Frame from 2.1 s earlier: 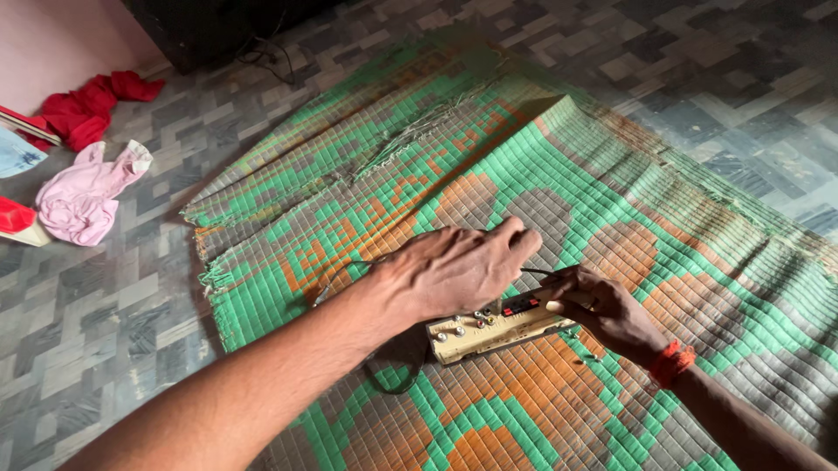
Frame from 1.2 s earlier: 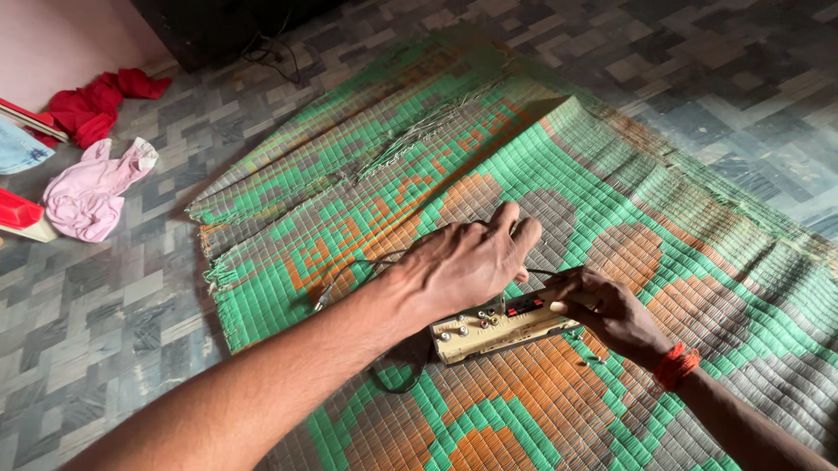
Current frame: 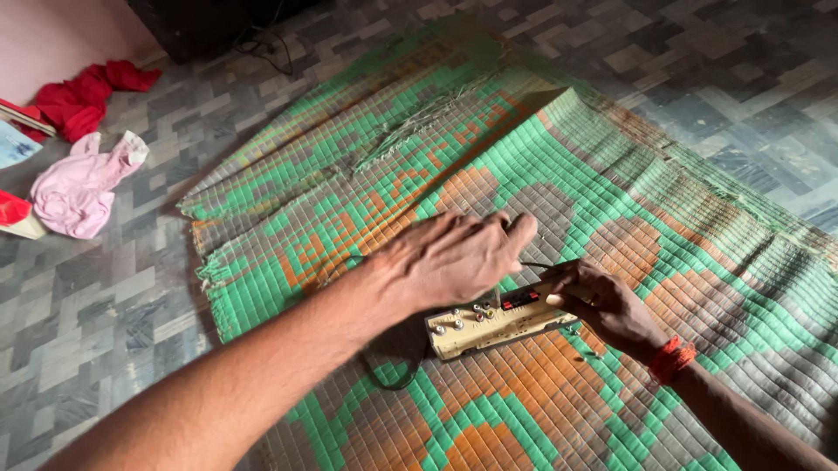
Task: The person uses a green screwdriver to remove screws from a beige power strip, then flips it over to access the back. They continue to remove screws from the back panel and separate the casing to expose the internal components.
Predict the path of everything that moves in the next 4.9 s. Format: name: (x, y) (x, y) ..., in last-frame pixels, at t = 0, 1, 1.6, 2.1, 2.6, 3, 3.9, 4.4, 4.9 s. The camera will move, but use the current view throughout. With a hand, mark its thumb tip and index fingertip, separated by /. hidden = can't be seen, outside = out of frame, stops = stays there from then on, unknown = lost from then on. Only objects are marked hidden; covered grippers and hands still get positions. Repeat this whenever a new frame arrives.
green screwdriver: (498, 290) (502, 279) (501, 288) (495, 273) (496, 274) (494, 272) (499, 290) (497, 268) (495, 260)
left hand: (525, 262)/(516, 229) (526, 242)/(489, 220) (531, 249)/(498, 205) (520, 247)/(494, 242) (494, 247)/(498, 240) (519, 246)/(472, 229) (518, 241)/(516, 234) (533, 241)/(517, 202) (535, 257)/(523, 201)

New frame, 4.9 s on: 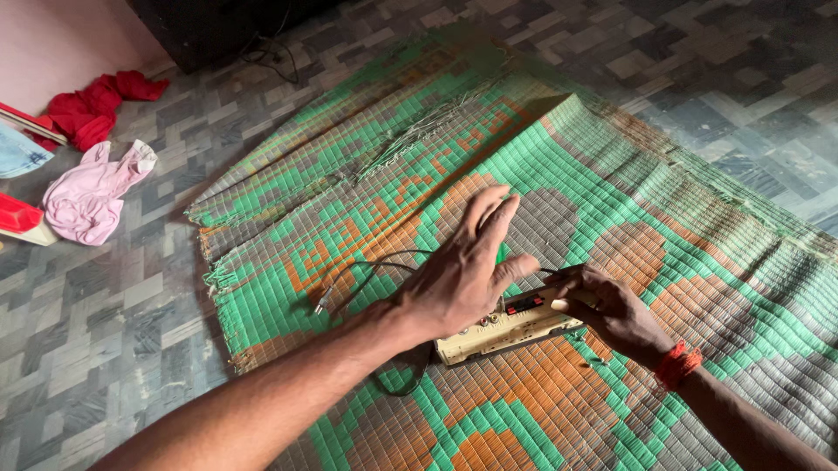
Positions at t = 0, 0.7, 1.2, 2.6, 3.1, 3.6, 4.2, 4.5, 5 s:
left hand: (539, 261)/(528, 206) (517, 275)/(510, 228) (539, 240)/(545, 171) (516, 275)/(505, 211) (541, 243)/(512, 157) (524, 274)/(528, 200) (528, 271)/(505, 193) (540, 249)/(530, 165) (516, 254)/(524, 197)

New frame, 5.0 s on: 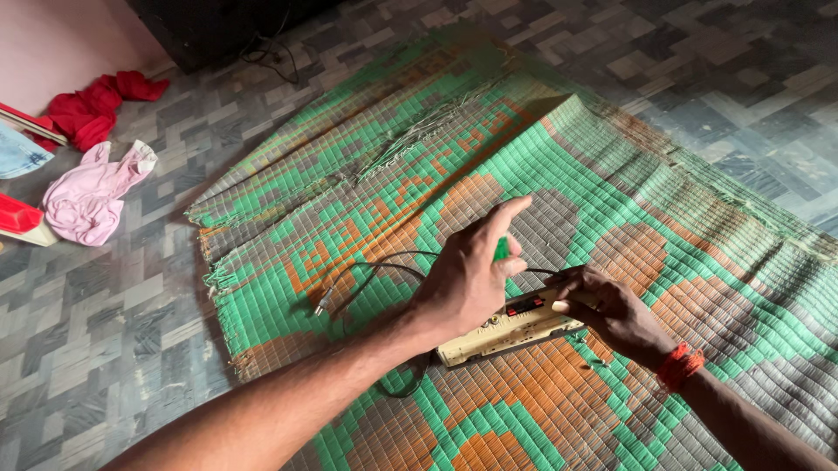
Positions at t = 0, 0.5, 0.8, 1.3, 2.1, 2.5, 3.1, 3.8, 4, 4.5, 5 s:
green screwdriver: (501, 258) (507, 254) (470, 229) (492, 270) (549, 300) (566, 312) (522, 249) (454, 263) (447, 271) stops
left hand: (513, 259)/(520, 201) (538, 259)/(523, 213) (507, 202)/(485, 213) (515, 291)/(487, 265) (562, 322)/(541, 314) (581, 338)/(560, 325) (537, 248)/(529, 240) (470, 249)/(457, 226) (458, 257)/(449, 234) (457, 260)/(449, 236) (457, 264)/(455, 238)
right hand: (557, 308)/(556, 308) (560, 307)/(557, 305) (559, 310)/(558, 310) (562, 310)/(558, 306) (570, 317)/(556, 309) (573, 315)/(559, 296) (566, 310)/(548, 299) (535, 333)/(521, 293) stops

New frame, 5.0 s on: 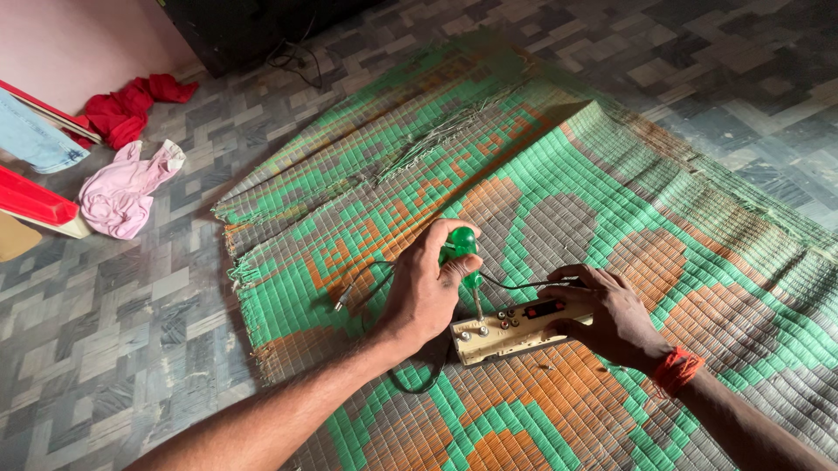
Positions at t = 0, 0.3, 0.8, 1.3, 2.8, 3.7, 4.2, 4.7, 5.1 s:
green screwdriver: (469, 268) (471, 272) (463, 272) (473, 291) (476, 275) (469, 270) (465, 272) (477, 278) (478, 270)
left hand: (477, 258)/(475, 233) (483, 268)/(487, 229) (496, 275)/(483, 218) (488, 272)/(487, 205) (492, 272)/(494, 224) (491, 276)/(494, 233) (498, 276)/(495, 216) (513, 274)/(526, 208) (502, 276)/(514, 210)

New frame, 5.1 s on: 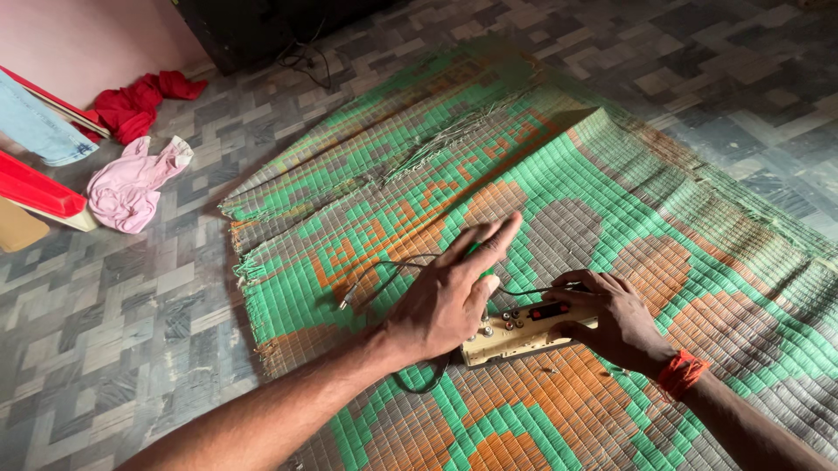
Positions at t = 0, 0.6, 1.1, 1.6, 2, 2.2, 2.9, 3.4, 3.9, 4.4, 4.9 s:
green screwdriver: (486, 272) (480, 273) (470, 263) (485, 290) (486, 303) (490, 311) (548, 341) (520, 302) (437, 260) (430, 269) (433, 274)
left hand: (510, 278)/(522, 214) (509, 280)/(513, 201) (502, 271)/(484, 232) (491, 303)/(477, 303) (484, 318)/(470, 318) (459, 315)/(455, 325) (568, 354)/(548, 351) (550, 315)/(530, 314) (452, 216)/(456, 209) (437, 241)/(437, 229) (439, 252)/(440, 235)
right hand: (554, 335)/(545, 296) (553, 336)/(546, 299) (554, 334)/(546, 298) (555, 336)/(544, 297) (554, 335)/(542, 295) (553, 335)/(541, 296) (557, 340)/(538, 302) (555, 344)/(543, 306) (538, 353)/(523, 298) (564, 342)/(541, 295) (587, 329)/(582, 280)

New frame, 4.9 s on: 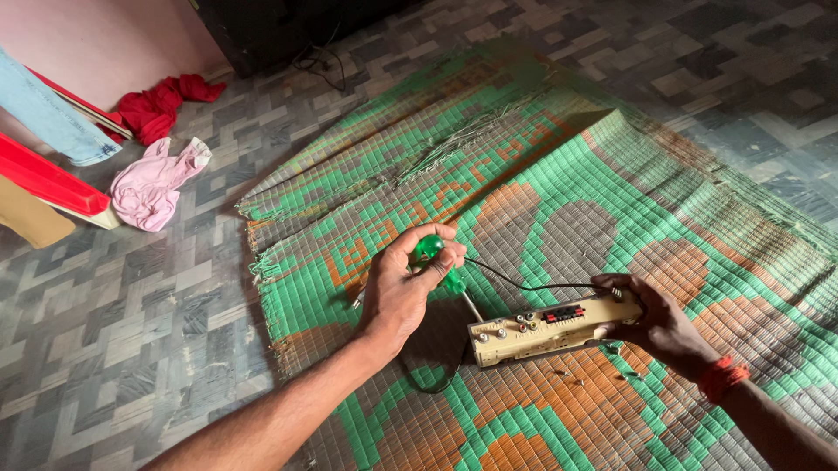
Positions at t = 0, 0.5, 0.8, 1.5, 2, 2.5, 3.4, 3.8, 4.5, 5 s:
green screwdriver: (448, 275) (457, 283) (451, 279) (442, 286) (472, 279) (494, 282) (496, 278) (495, 276) (499, 279) (516, 283)
beige power strip with black cord: (554, 326) (549, 329) (553, 330) (555, 322) (584, 304) (589, 309) stops
left hand: (454, 253)/(454, 237) (470, 266)/(467, 248) (458, 258)/(457, 241) (449, 273)/(447, 248) (482, 264)/(481, 236) (505, 274)/(506, 241) (507, 268)/(511, 236) (506, 266)/(511, 232) (510, 268)/(515, 234) (515, 272)/(548, 226)
right hand: (601, 333)/(595, 284) (578, 333)/(575, 256) (549, 349)/(549, 305) (541, 337)/(537, 302) (578, 321)/(571, 289) (575, 331)/(569, 291) stops

